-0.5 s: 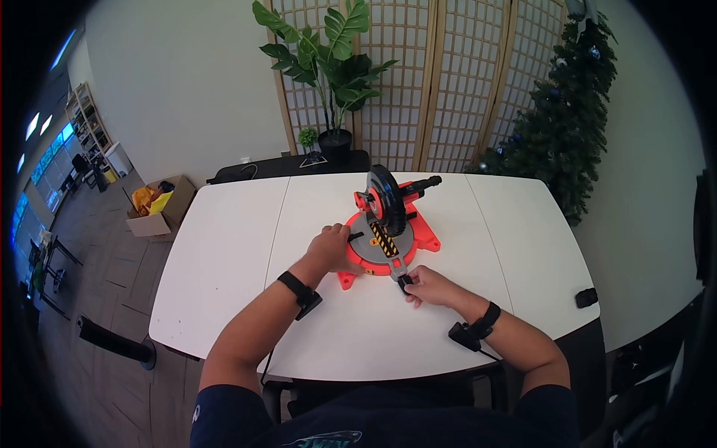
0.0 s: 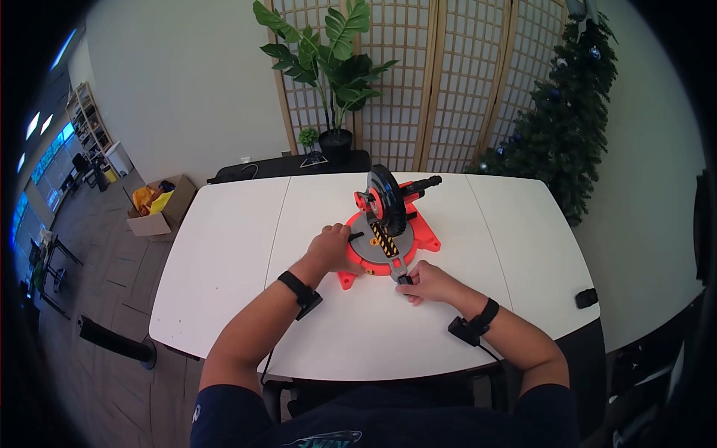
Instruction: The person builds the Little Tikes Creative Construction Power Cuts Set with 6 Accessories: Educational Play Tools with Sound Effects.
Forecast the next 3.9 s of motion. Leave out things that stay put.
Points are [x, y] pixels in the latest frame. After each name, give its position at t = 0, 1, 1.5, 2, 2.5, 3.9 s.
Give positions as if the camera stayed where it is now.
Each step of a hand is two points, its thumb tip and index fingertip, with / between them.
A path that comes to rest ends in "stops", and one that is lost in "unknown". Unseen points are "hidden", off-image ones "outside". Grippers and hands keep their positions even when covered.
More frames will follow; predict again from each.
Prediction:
right hand: [398, 285]/[409, 290] [399, 293]/[420, 283] [402, 294]/[423, 284] [404, 290]/[421, 287] [404, 289]/[424, 283] [428, 248]/[430, 208]

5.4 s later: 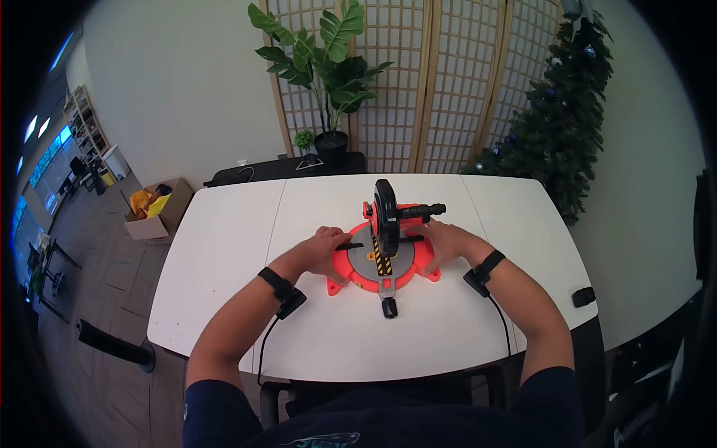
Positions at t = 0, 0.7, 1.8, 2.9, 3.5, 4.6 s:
black toy battery pack: [583, 297] [583, 297] [583, 297] [583, 297] [583, 294] [556, 236]
left hand: [342, 282]/[349, 237] [340, 286]/[350, 239] [332, 283]/[333, 234] [187, 289]/[183, 272] [187, 293]/[182, 278] [193, 267]/[193, 252]
right hand: [428, 272]/[410, 228] [427, 280]/[411, 233] [429, 280]/[422, 233] [575, 298]/[582, 268] [587, 307]/[587, 282] [551, 255]/[556, 224]

